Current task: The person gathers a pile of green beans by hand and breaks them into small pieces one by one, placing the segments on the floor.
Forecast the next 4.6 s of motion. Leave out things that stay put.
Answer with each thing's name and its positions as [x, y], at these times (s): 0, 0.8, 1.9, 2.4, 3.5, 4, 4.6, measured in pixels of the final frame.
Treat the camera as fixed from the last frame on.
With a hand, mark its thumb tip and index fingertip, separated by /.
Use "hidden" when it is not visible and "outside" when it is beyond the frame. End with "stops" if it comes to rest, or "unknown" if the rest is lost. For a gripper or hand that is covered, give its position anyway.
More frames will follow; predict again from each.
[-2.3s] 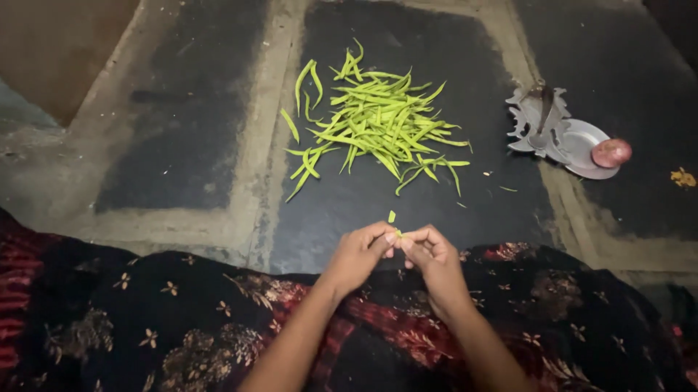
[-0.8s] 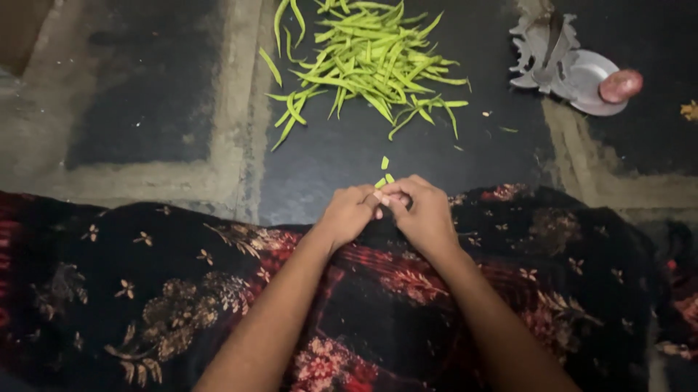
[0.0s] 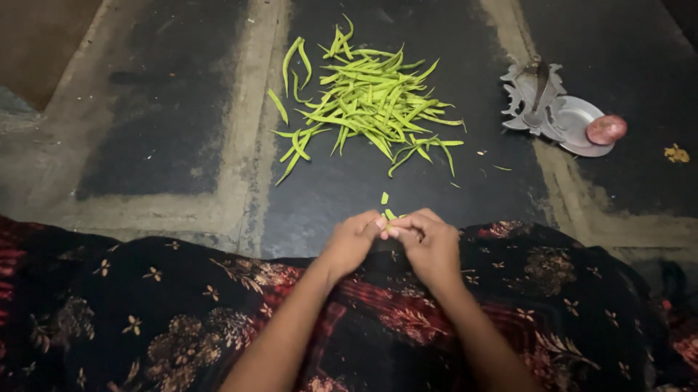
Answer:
short green bean: [384, 224] [394, 211] [385, 217] [363, 213] [386, 231] [392, 219] [386, 214]
left hand: [381, 220]/[381, 234] [388, 210]/[397, 220] [382, 211]/[385, 229] [364, 205]/[372, 222] [383, 229]/[377, 242] [386, 211]/[392, 232] [384, 205]/[384, 231]
right hand: [394, 229]/[391, 218] [408, 211]/[404, 208] [391, 223]/[394, 222] [444, 203]/[440, 202] [391, 236]/[391, 230] [398, 224]/[393, 219] [432, 203]/[425, 201]

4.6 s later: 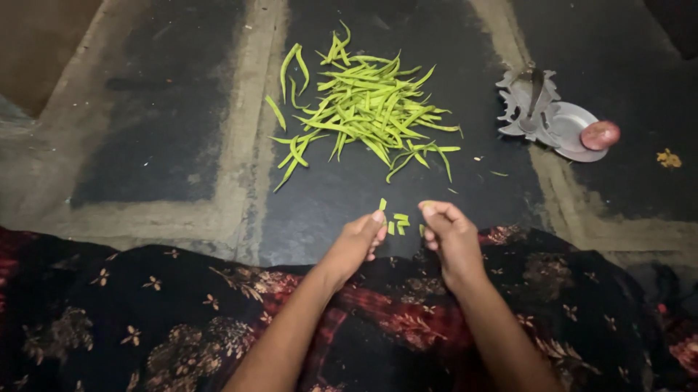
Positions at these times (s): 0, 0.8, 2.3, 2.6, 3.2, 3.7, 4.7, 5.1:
short green bean: [381, 221] [382, 230] [383, 224] [384, 223] [356, 214] [366, 215] hidden hidden
left hand: [379, 213]/[379, 238] [379, 230]/[378, 239] [381, 216]/[382, 240] [380, 218]/[382, 241] [353, 202]/[357, 223] [365, 218]/[365, 207] [364, 205]/[364, 199] [362, 204]/[362, 196]
right hand: [426, 210]/[420, 208] [387, 240]/[386, 231] [408, 227]/[408, 216] [392, 228]/[393, 219] [380, 239]/[384, 240] [498, 206]/[506, 198] [387, 158]/[392, 156] [431, 111]/[434, 105]

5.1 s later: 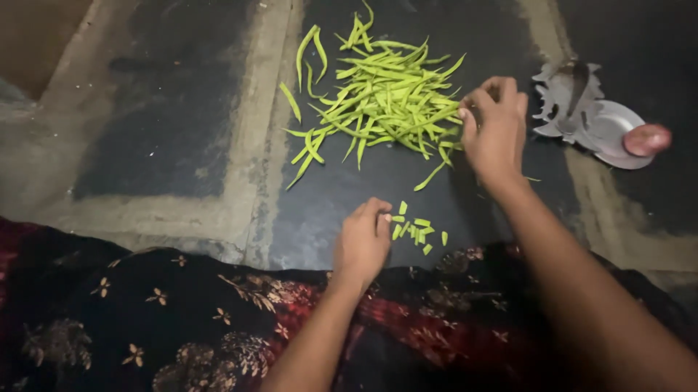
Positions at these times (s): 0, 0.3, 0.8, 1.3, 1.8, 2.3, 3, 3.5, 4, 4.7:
long green bean: [449, 118] [429, 179] [373, 236] [363, 211] [381, 231] [410, 241] [369, 235] [395, 241] [408, 244] [414, 244]
thin curved green bean: [432, 174] [432, 174] [432, 174] [417, 144] hidden hidden hidden hidden hidden hidden
left hand: [385, 216]/[385, 208] [389, 225]/[374, 195] [390, 235]/[392, 226] [379, 205]/[379, 190] [406, 226]/[406, 222] [412, 244]/[414, 239] [367, 206]/[378, 200] [392, 227]/[407, 240] [403, 240]/[401, 255] [411, 241]/[416, 258]
right hand: [465, 117]/[468, 110] [477, 199]/[474, 199] [429, 219]/[414, 223] [423, 158]/[426, 144] [414, 222]/[408, 227] [430, 240]/[420, 246] [418, 257]/[409, 251] [451, 249]/[443, 217] [417, 249]/[416, 238] [430, 243]/[422, 240]

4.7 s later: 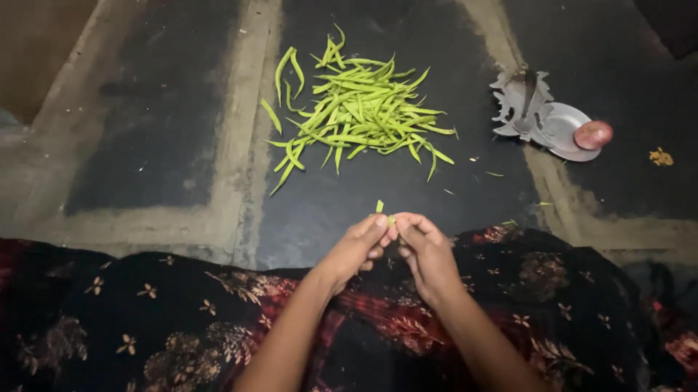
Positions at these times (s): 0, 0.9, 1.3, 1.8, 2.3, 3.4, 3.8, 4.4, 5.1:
long green bean: [389, 222] [384, 224] [361, 224] [369, 229] [378, 228] [390, 215] [395, 216] [385, 220] [373, 221]
left hand: [386, 219]/[392, 235] [384, 218]/[382, 242] [359, 208]/[368, 234] [363, 227]/[374, 235] [377, 222]/[372, 232] [385, 207]/[387, 231] [389, 212]/[392, 235] [385, 211]/[387, 239] [367, 206]/[376, 229]
right hand: [405, 221]/[397, 220] [392, 223]/[394, 218] [396, 230]/[392, 226] [412, 224]/[412, 194] [383, 232]/[382, 224] [404, 214]/[396, 215] [410, 213]/[406, 217] [406, 217]/[406, 207] [376, 238]/[378, 234]

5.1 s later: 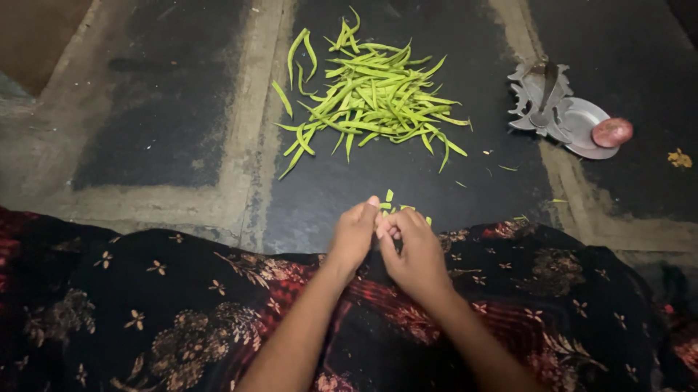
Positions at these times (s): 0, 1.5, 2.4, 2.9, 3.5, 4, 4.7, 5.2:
long green bean: [378, 216] [394, 216] [396, 215] [382, 212] [387, 209] [372, 212] [380, 224] [401, 208]
left hand: [373, 200]/[380, 223] [392, 207]/[403, 222] [399, 202]/[390, 233] [387, 198]/[385, 227] [384, 203]/[386, 233] [363, 187]/[376, 219] [374, 194]/[383, 224] [391, 211]/[401, 218]
right hand: [382, 233]/[385, 229] [399, 224]/[402, 219] [436, 193]/[428, 193] [416, 210]/[414, 203] [392, 223]/[396, 219] [488, 190]/[483, 183] [390, 229]/[385, 218] [403, 220]/[403, 215]

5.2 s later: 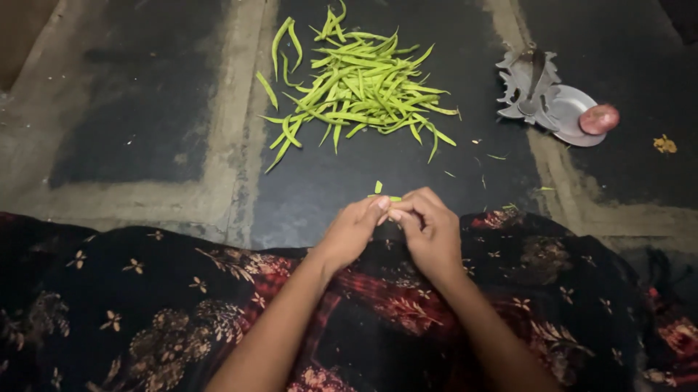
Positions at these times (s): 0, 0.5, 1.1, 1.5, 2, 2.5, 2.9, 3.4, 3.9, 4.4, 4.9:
long green bean: [392, 199] [391, 201] [384, 204] [384, 207] [377, 212] [354, 205] [353, 207] [372, 214] [399, 216] hidden hidden
left hand: [381, 203]/[392, 209] [385, 193]/[388, 218] [385, 196]/[383, 228] [383, 203]/[384, 230] [372, 206]/[370, 226] [349, 192]/[353, 219] [346, 186]/[354, 227] [362, 198]/[365, 229] [355, 199]/[350, 209] [349, 188]/[348, 193] [358, 186]/[360, 191]
right hand: [394, 212]/[393, 206] [399, 206]/[392, 208] [424, 206]/[424, 197] [393, 214]/[393, 205] [376, 224]/[388, 226] [363, 238]/[365, 237] [508, 181]/[504, 181] [374, 224]/[373, 209] [402, 218]/[397, 211] [435, 152]/[431, 144] [363, 130]/[363, 115]

